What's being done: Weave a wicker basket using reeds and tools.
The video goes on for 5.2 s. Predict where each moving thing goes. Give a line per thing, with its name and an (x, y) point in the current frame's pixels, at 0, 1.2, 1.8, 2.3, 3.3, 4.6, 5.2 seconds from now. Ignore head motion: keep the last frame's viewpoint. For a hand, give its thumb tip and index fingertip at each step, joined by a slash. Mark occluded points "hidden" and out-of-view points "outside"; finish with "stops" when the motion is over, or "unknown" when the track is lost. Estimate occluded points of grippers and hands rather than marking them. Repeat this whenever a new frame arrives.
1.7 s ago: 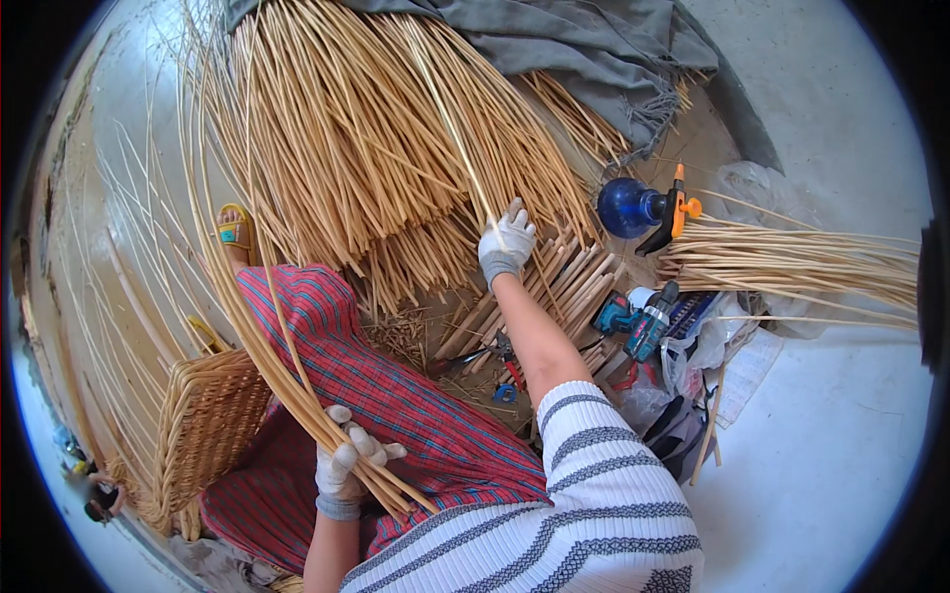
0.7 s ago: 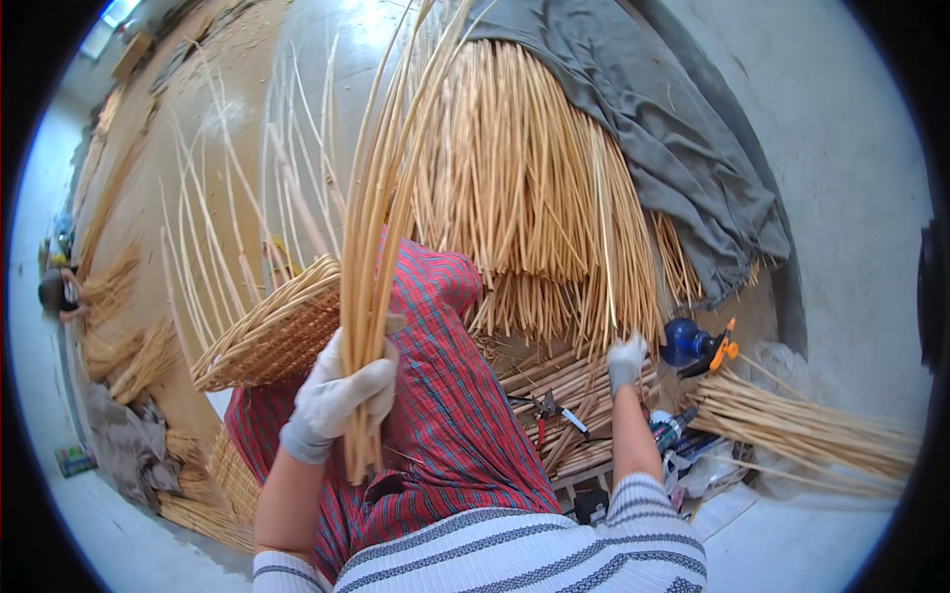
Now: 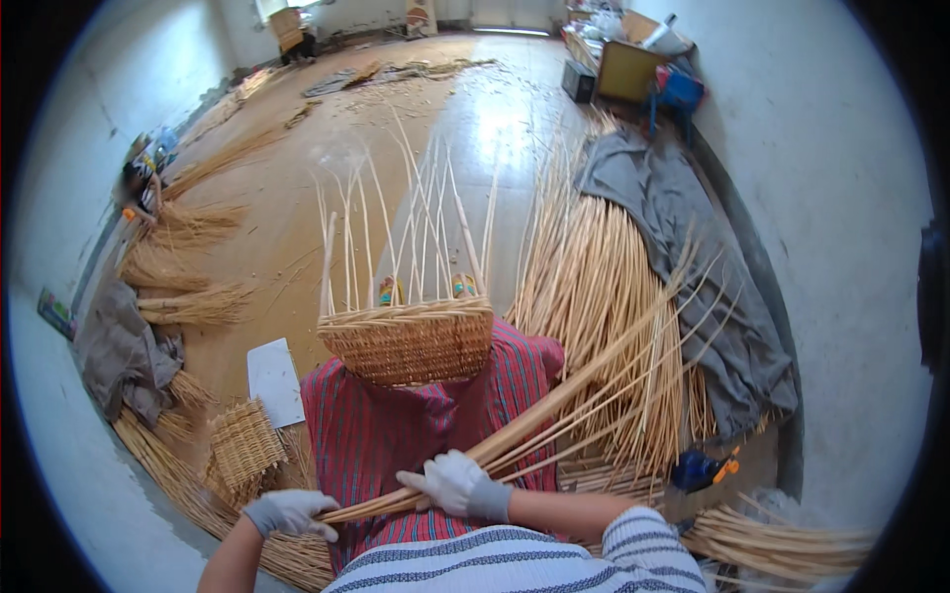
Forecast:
unfinished wicker basket with upright stakes: (407, 338) (410, 381) (394, 389) (393, 386) (401, 391) (390, 400) (395, 396)
small bundle of long reeds: (512, 437) (477, 475) stops
single long reed: hidden hidden hidden hidden hidden (469, 457) (577, 360)
left hand: (344, 528)/(350, 502) (356, 429)/(354, 403) (336, 409)/(331, 394) (309, 369)/(324, 363) (297, 382)/(331, 393) (394, 450)/(389, 437) (423, 427)/(418, 406)
right hand: (420, 504)/(413, 482) (477, 401)/(470, 376) (446, 359)/(453, 334) (308, 352)/(301, 348) (488, 324)/(472, 341) (470, 457)/(467, 450) (576, 351)/(573, 343)

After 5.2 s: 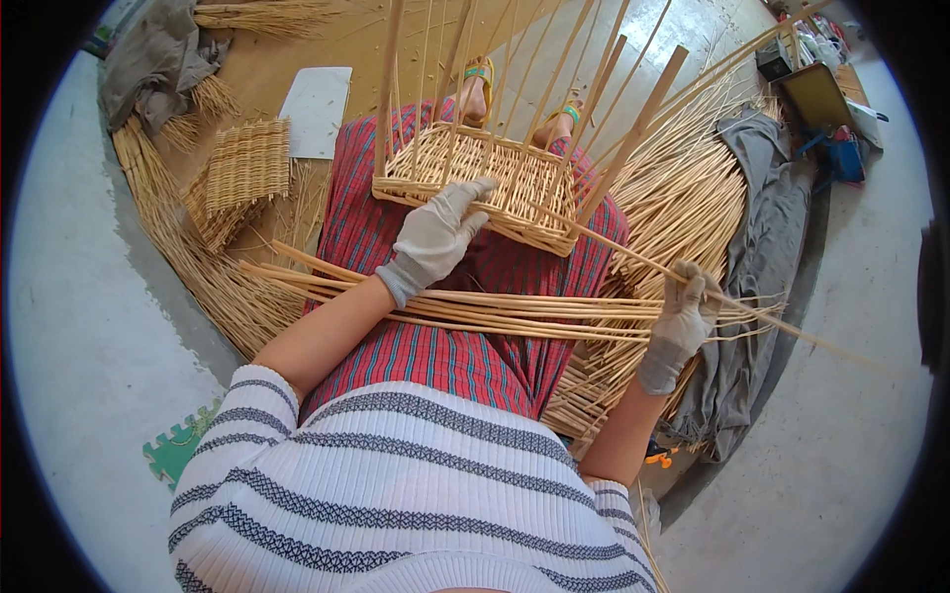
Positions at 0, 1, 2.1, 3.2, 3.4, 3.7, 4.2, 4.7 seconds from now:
unfinished wicker basket with upright stakes: (479, 182) (479, 180) (485, 184) (472, 171) (473, 172) (479, 176) (468, 160) (482, 176)
single long reed: (698, 288) (652, 65) hidden hidden hidden hidden hidden hidden
left hand: (492, 234)/(502, 209) (551, 220)/(545, 229) (568, 242)/(578, 205) (638, 102)/(669, 141) (594, 137)/(632, 133) (497, 216)/(521, 188) (504, 205)/(524, 169) (500, 230)/(518, 190)
right hand: (693, 276)/(696, 267) (626, 124)/(658, 82) (509, 253)/(511, 240) (563, 206)/(573, 207) (566, 211)/(577, 206) (569, 210)/(582, 200) (523, 222)/(544, 179) (516, 253)/(531, 228)

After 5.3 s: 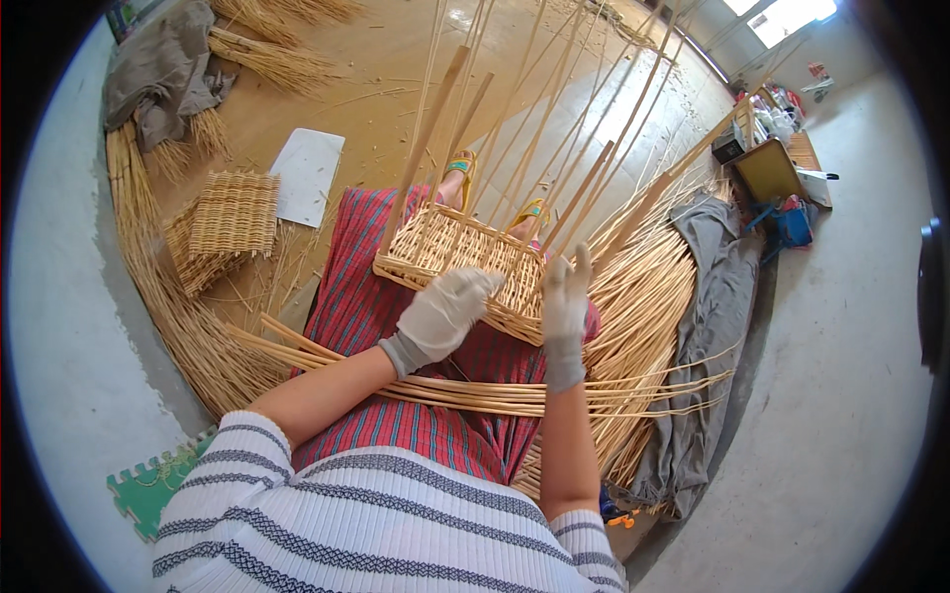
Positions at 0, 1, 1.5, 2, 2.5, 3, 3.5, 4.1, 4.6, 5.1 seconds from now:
unfinished wicker basket with upright stakes: (468, 264) (447, 244) (471, 252) (463, 264) (476, 268) (474, 276) (468, 278) (456, 261) (463, 278) (466, 277)
left hand: (480, 305)/(496, 266) (408, 240)/(410, 209) (430, 250)/(433, 224) (343, 212)/(397, 220) (338, 205)/(392, 216) (382, 236)/(396, 236) (391, 243)/(396, 234) (505, 322)/(503, 318) (451, 322)/(457, 300) (426, 305)/(425, 299)
right hand: (571, 256)/(579, 244) (477, 232)/(503, 192) (476, 270)/(483, 233) (571, 242)/(574, 226) (623, 283)/(599, 270) (629, 290)/(572, 283) (584, 307)/(596, 294) (527, 269)/(512, 281) (486, 376)/(491, 360) (559, 340)/(560, 336)

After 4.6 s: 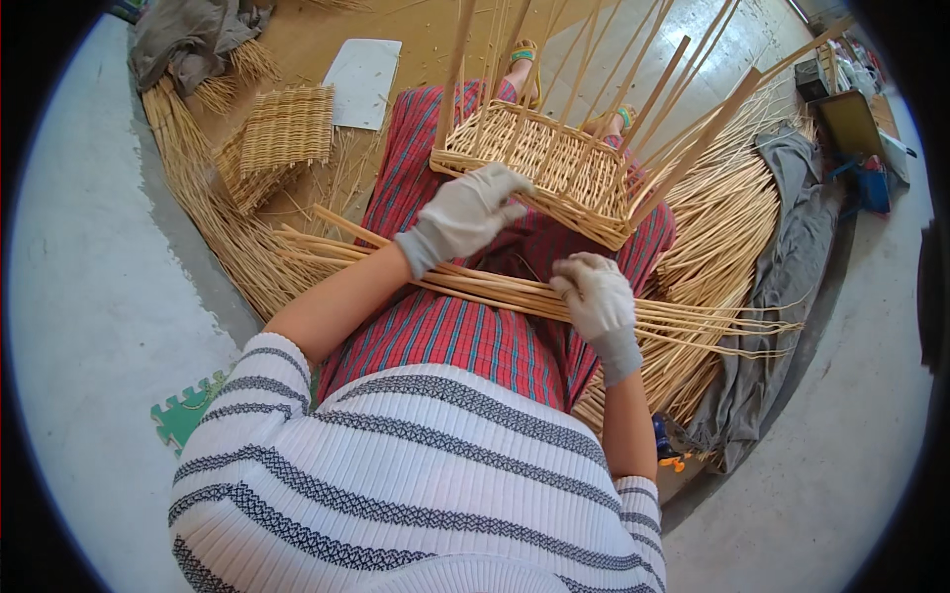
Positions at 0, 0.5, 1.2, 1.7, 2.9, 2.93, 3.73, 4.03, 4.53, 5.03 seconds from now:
unfinished wicker basket with upright stakes: (537, 168) (541, 163) (541, 163) (535, 161) (526, 156) (525, 156) (524, 151) (529, 152) stops
single long reed: hidden (639, 212) (748, 301) (717, 119) (750, 266) stops
left hand: (524, 216)/(531, 192) (494, 193)/(494, 187) (512, 195)/(529, 169) (586, 202)/(574, 204) (578, 223)/(604, 198) (579, 224)/(605, 199) (559, 219)/(589, 190) (521, 201)/(548, 173) (523, 200)/(556, 173) (421, 199)/(431, 187)
right hand: (560, 281)/(567, 263) (646, 245)/(647, 240) (695, 278)/(694, 276) (676, 154)/(685, 132) (624, 155)/(631, 151) (623, 149)/(626, 147) (626, 135)/(631, 119) (547, 221)/(557, 200) (544, 253)/(562, 214) (614, 256)/(622, 236)

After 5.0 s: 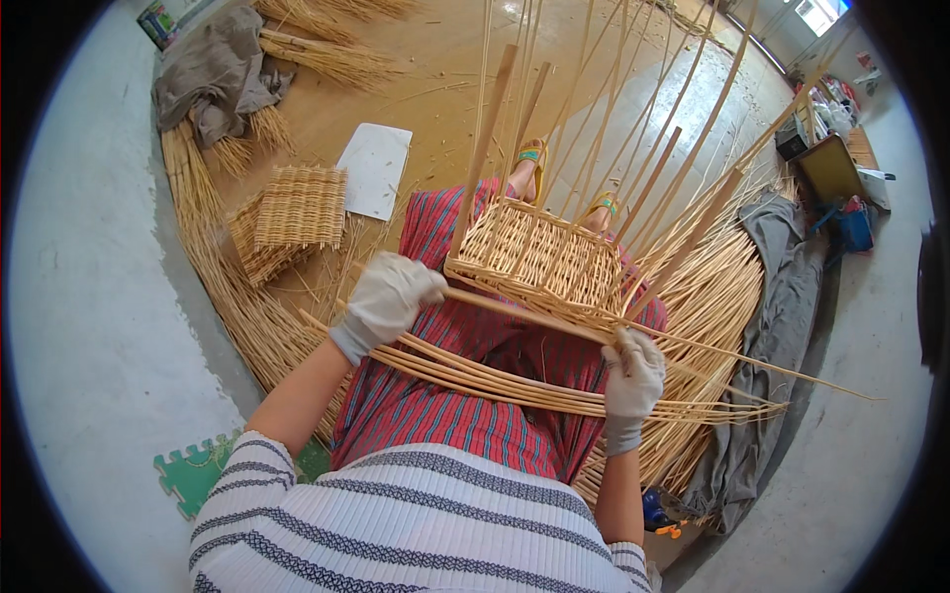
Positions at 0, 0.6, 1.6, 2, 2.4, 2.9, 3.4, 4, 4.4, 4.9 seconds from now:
small bundle of long reeds: (505, 385) (505, 385) (505, 385) (505, 385) (505, 385) (505, 385) (505, 385) (594, 408) (594, 384) (579, 401)
single long reed: (572, 328) (720, 399) (639, 109) (740, 376) (737, 304) (744, 378) (694, 153) (755, 302) stops
left hand: (435, 303)/(444, 293) (500, 287)/(506, 258) (559, 283)/(546, 296) (560, 292)/(548, 297) (574, 287)/(552, 297) (563, 270)/(559, 261) (609, 298)/(602, 304) (565, 381)/(586, 341) (532, 398)/(556, 375) (544, 415)/(557, 385)
right hand: (605, 353)/(613, 335) (688, 369)/(690, 363) (616, 177)/(658, 143) (684, 342)/(656, 330) (629, 326)/(597, 336) (687, 348)/(675, 348) (675, 242)/(693, 203) (589, 459)/(582, 458) (477, 417)/(477, 417) (515, 436)/(513, 436)

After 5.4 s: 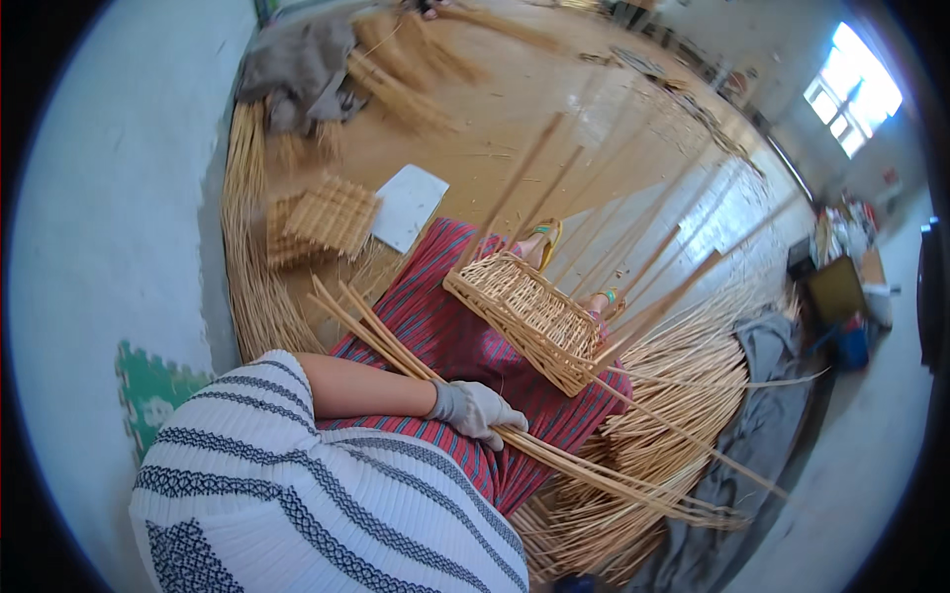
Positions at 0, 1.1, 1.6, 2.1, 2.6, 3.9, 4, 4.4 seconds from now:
unfinished wicker basket with upright stakes: (524, 316) (524, 316) (524, 316) (524, 316) (524, 316) (517, 297) (520, 300) (531, 308)
small bundle of long reeds: (520, 440) (488, 413) stops
single long reed: (712, 384) (712, 384) (712, 384) (712, 384) (712, 384) (308, 281) (323, 236) (417, 186)
tape measure: hidden (618, 171) (626, 174) (627, 175) hidden (496, 454) stops
left hand: (500, 450)/(523, 428) (538, 109)/(541, 115) (536, 119)/(548, 122) (536, 121)/(547, 122) (536, 292)/(554, 275) (574, 375)/(587, 354) (564, 358)/(577, 344) (539, 299)/(539, 319)
right hand: (533, 500)/(533, 499) (719, 254)/(723, 255) (723, 265)/(711, 233) (721, 263)/(711, 238) (518, 415)/(529, 381) (567, 343)/(574, 328) (609, 334)/(630, 329) (564, 366)/(593, 363)

